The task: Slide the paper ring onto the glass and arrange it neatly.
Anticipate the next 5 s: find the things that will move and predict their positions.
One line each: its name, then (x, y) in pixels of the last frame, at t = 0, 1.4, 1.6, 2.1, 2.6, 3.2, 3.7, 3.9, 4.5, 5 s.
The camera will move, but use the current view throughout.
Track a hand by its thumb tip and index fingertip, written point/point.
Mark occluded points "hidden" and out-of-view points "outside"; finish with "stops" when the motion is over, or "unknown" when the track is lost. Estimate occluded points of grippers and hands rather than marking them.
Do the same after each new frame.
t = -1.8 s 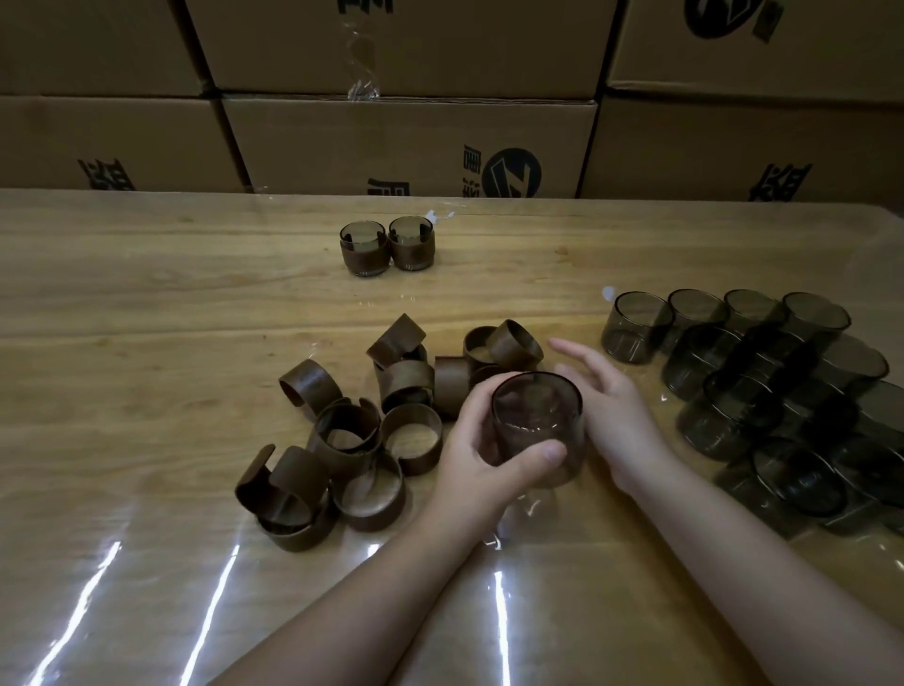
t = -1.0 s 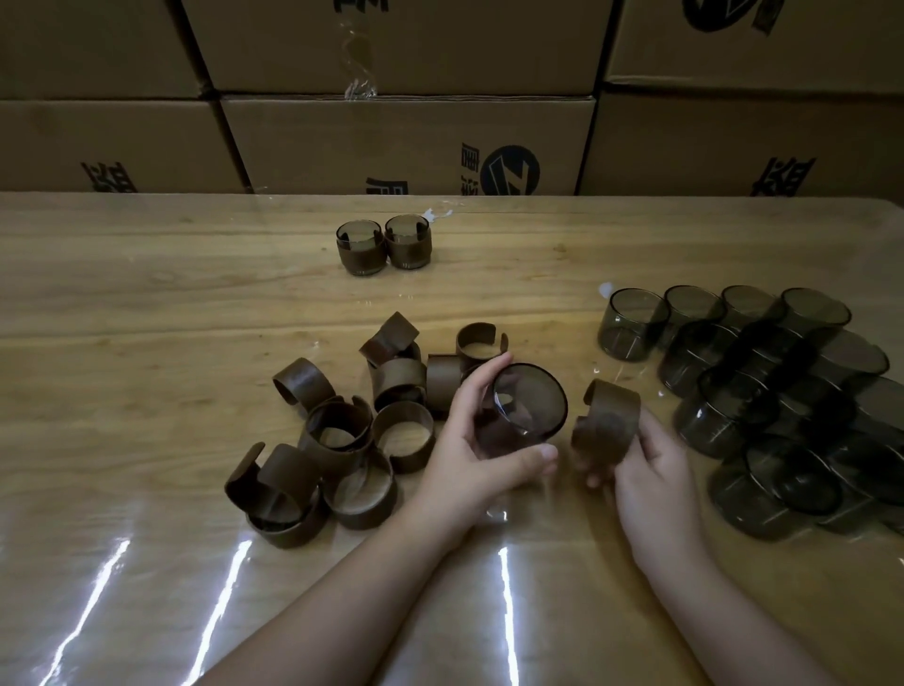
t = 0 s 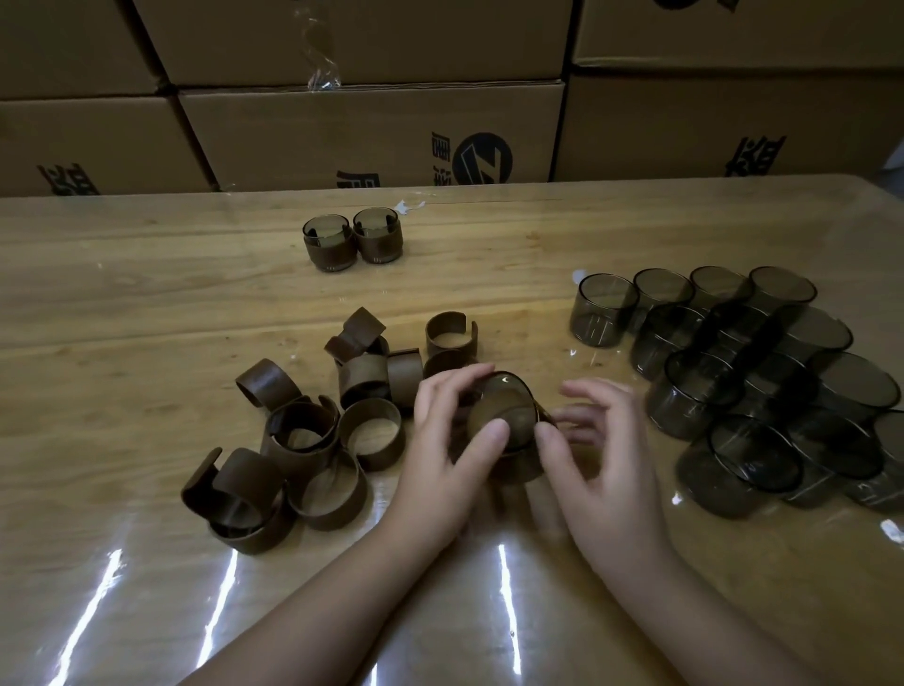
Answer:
smoky glass cup: (499, 413) (510, 432) (509, 431) (517, 432) (504, 420) (512, 419) (513, 416) (519, 422) (522, 420) (503, 407)
brown paper ring: (520, 447) (531, 449) (530, 449) (517, 441) (504, 440) (511, 442) (515, 440) (524, 436) (522, 421) (502, 409)
left hand: (501, 422)/(496, 367) (497, 423)/(503, 377) (496, 425)/(487, 359) (492, 412)/(476, 350) (468, 389)/(496, 362) (480, 392)/(503, 367) (476, 381)/(521, 380) (532, 447)/(517, 391) (491, 412)/(514, 376) (496, 406)/(498, 354)
right hand: (536, 428)/(551, 387) (574, 419)/(523, 390) (575, 417)/(524, 388) (561, 411)/(521, 398) (544, 410)/(510, 383) (552, 409)/(519, 370) (552, 409)/(528, 380) (561, 401)/(539, 376) (546, 416)/(552, 362) (518, 431)/(524, 365)

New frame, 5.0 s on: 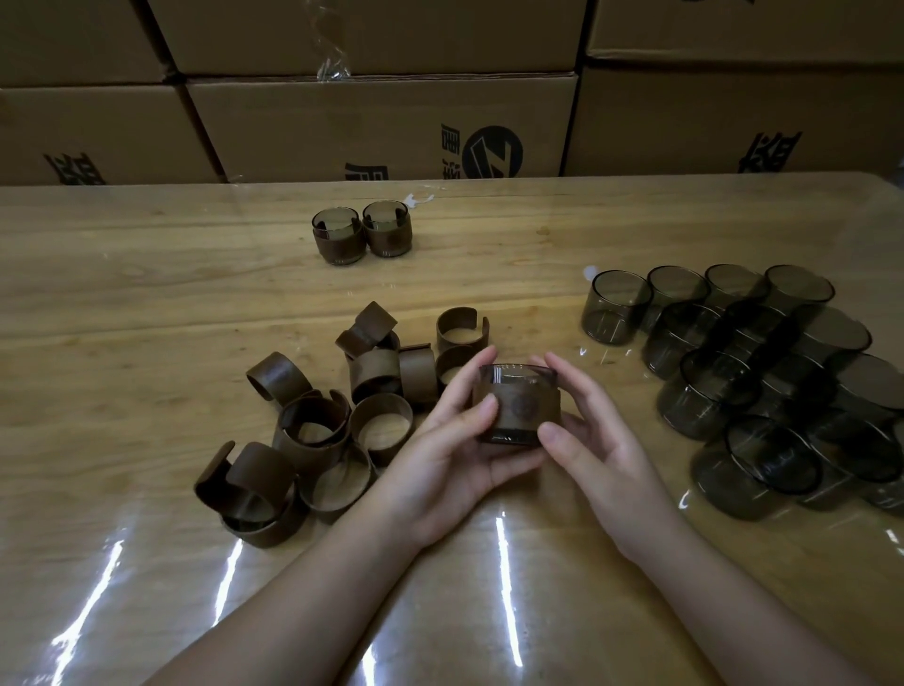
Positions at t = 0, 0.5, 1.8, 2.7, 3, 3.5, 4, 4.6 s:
smoky glass cup: (517, 405) (517, 404) (513, 392) (520, 390) (523, 391) (524, 394) (532, 381) (538, 375)
brown paper ring: (517, 406) (517, 402) (513, 391) (520, 386) (523, 388) (523, 390) (531, 378) (537, 389)
left hand: (512, 403)/(511, 350) (495, 391)/(511, 365) (493, 375)/(521, 363) (500, 399)/(534, 377) (502, 402)/(532, 377) (506, 405)/(530, 378) (520, 402)/(515, 364) (578, 418)/(528, 331)
right hand: (533, 429)/(539, 362) (540, 428)/(535, 369) (534, 437)/(543, 367) (543, 421)/(547, 359) (545, 417)/(539, 365) (564, 422)/(541, 362) (556, 407)/(557, 353) (557, 432)/(574, 360)

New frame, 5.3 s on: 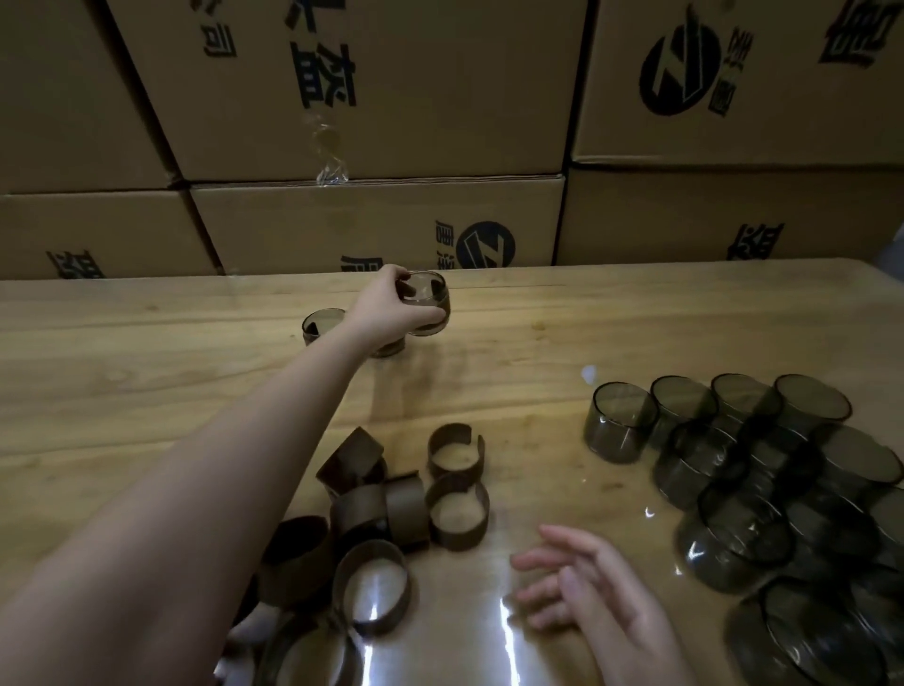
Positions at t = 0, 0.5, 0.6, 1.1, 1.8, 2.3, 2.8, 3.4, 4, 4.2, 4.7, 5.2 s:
smoky glass cup: (424, 303) (430, 324) stops
brown paper ring: (425, 311) (430, 332) (429, 333) stops
smoky glass cup: (620, 421) (620, 421) (620, 421) (620, 421) (620, 421) (620, 421) (620, 421) (568, 443) (490, 535) (478, 527) (482, 529) (508, 546)
left hand: (445, 313)/(408, 274) (445, 326)/(417, 298) (445, 331)/(416, 298) (385, 280)/(365, 261) (360, 376)/(330, 339) (513, 524)/(504, 454) (576, 649)/(573, 619) (529, 585)/(552, 607) (481, 570)/(490, 531) (417, 532)/(509, 542) (432, 538)/(514, 536) (518, 607)/(481, 540)
right hand: (547, 567)/(535, 536) (545, 587)/(524, 550) (547, 585)/(525, 549) (550, 584)/(524, 547) (548, 568)/(528, 554) (548, 562)/(533, 549) (579, 520)/(595, 467) (577, 476)/(570, 470) (552, 589)/(551, 542) (554, 588)/(567, 500) (545, 592)/(535, 514) (572, 583)/(545, 518)

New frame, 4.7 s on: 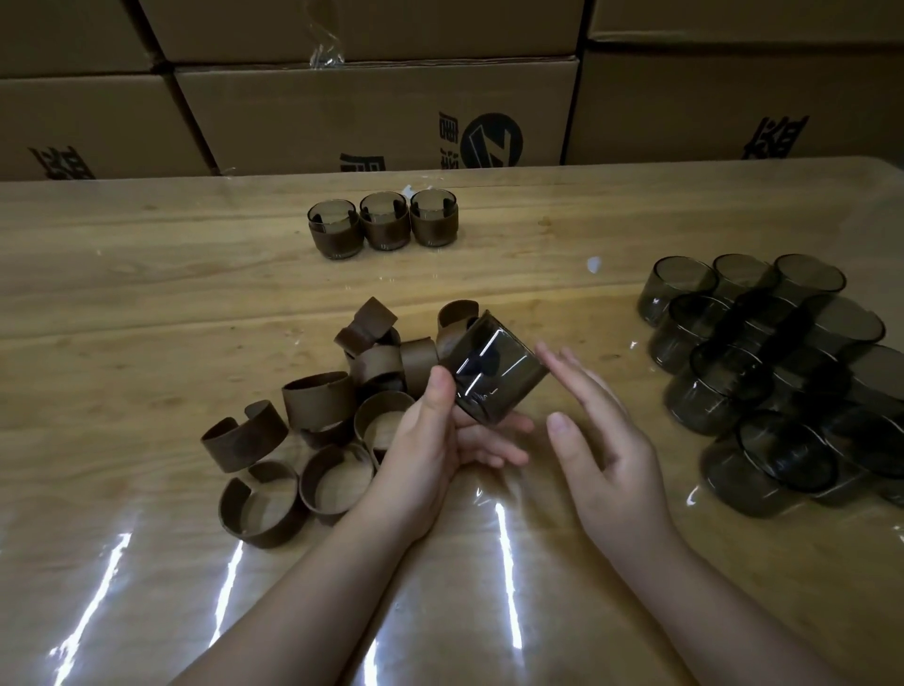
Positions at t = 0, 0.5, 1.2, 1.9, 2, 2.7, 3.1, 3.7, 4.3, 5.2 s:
smoky glass cup: (493, 368) (516, 385) (495, 379) (531, 397) (538, 407) (494, 382) (507, 413) (510, 400) (507, 401) (560, 374)
left hand: (450, 358)/(522, 375) (524, 425)/(491, 382) (470, 385)/(487, 360) (527, 435)/(507, 385) (529, 441)/(518, 393) (475, 377)/(493, 365) (477, 392)/(510, 398) (487, 390)/(505, 384) (477, 397)/(501, 367) (519, 417)/(500, 346)
right hand: (549, 411)/(542, 352) (573, 403)/(552, 352) (573, 400)/(531, 356) (576, 410)/(549, 348) (582, 401)/(549, 344) (580, 405)/(526, 402) (583, 395)/(524, 382) (565, 410)/(518, 388) (521, 449)/(538, 369) (561, 396)/(561, 360)

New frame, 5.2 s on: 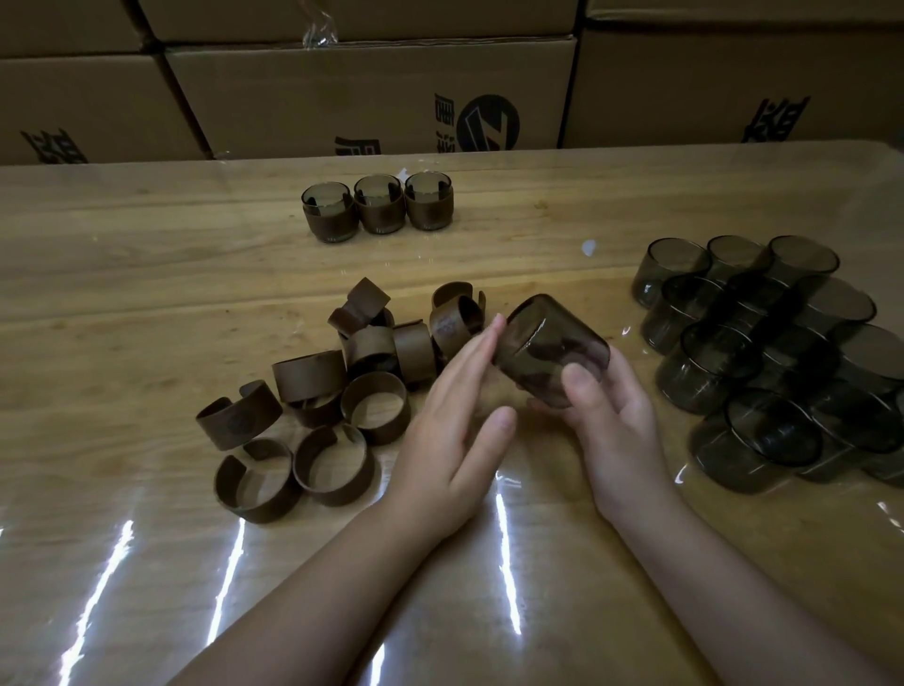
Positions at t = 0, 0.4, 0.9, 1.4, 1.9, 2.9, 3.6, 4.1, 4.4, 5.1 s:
smoky glass cup: (551, 352) (504, 390) (556, 353) (510, 398) (488, 405) (519, 434) (516, 421) (521, 419) (530, 423) (522, 420)
left hand: (509, 392)/(491, 325) (503, 392)/(478, 322) (528, 411)/(504, 331) (513, 400)/(503, 334) (484, 381)/(491, 345) (547, 429)/(529, 366) (494, 375)/(524, 405) (536, 418)/(506, 358) (563, 451)/(529, 363) (544, 471)/(524, 364)
right hand: (551, 373)/(553, 339) (490, 422)/(523, 367) (567, 363)/(549, 344) (530, 402)/(514, 394) (479, 451)/(491, 360) (552, 389)/(502, 382) (507, 421)/(513, 362) (537, 397)/(505, 378) (551, 389)/(521, 375) (488, 439)/(503, 387)

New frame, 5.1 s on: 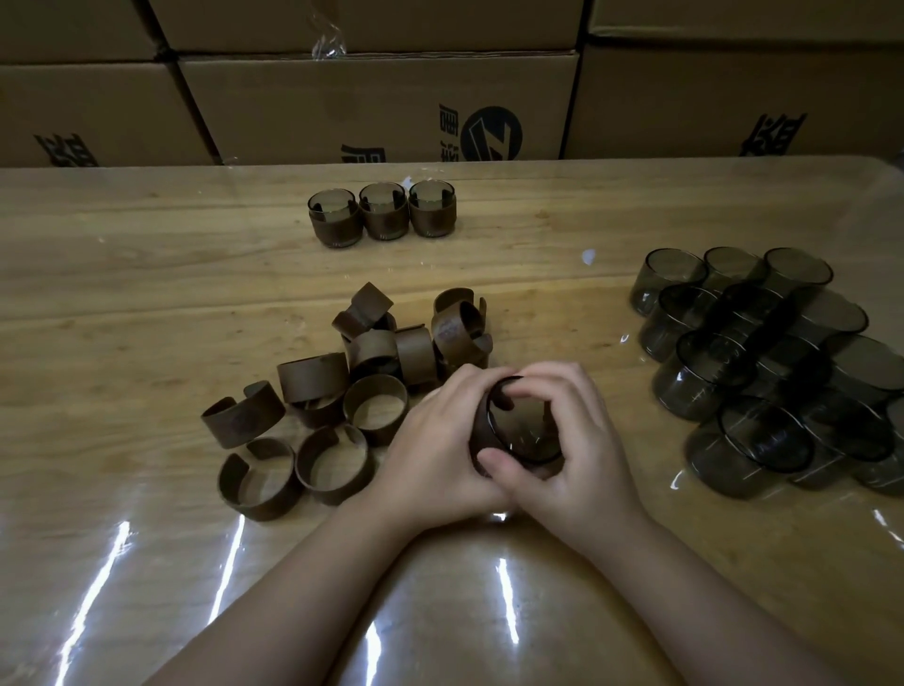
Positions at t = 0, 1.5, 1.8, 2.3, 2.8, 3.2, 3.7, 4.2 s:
smoky glass cup: (520, 423) (503, 415) (514, 418) (514, 406) (498, 396) (490, 368) (503, 395) (502, 403)
brown paper ring: (458, 330) (451, 327) (533, 326) (594, 359) (575, 365) (551, 377) (545, 398) (533, 410)
left hand: (541, 473)/(522, 369) (542, 456)/(490, 337) (554, 457)/(511, 345) (551, 449)/(500, 351) (532, 424)/(494, 337) (521, 402)/(488, 317) (543, 441)/(507, 340) (536, 431)/(511, 344)
right hand: (486, 440)/(502, 391) (480, 374)/(464, 345) (550, 353)/(541, 342) (575, 378)/(579, 350) (559, 390)/(576, 369) (566, 393)/(581, 375) (550, 411)/(561, 401) (549, 391)/(546, 344)

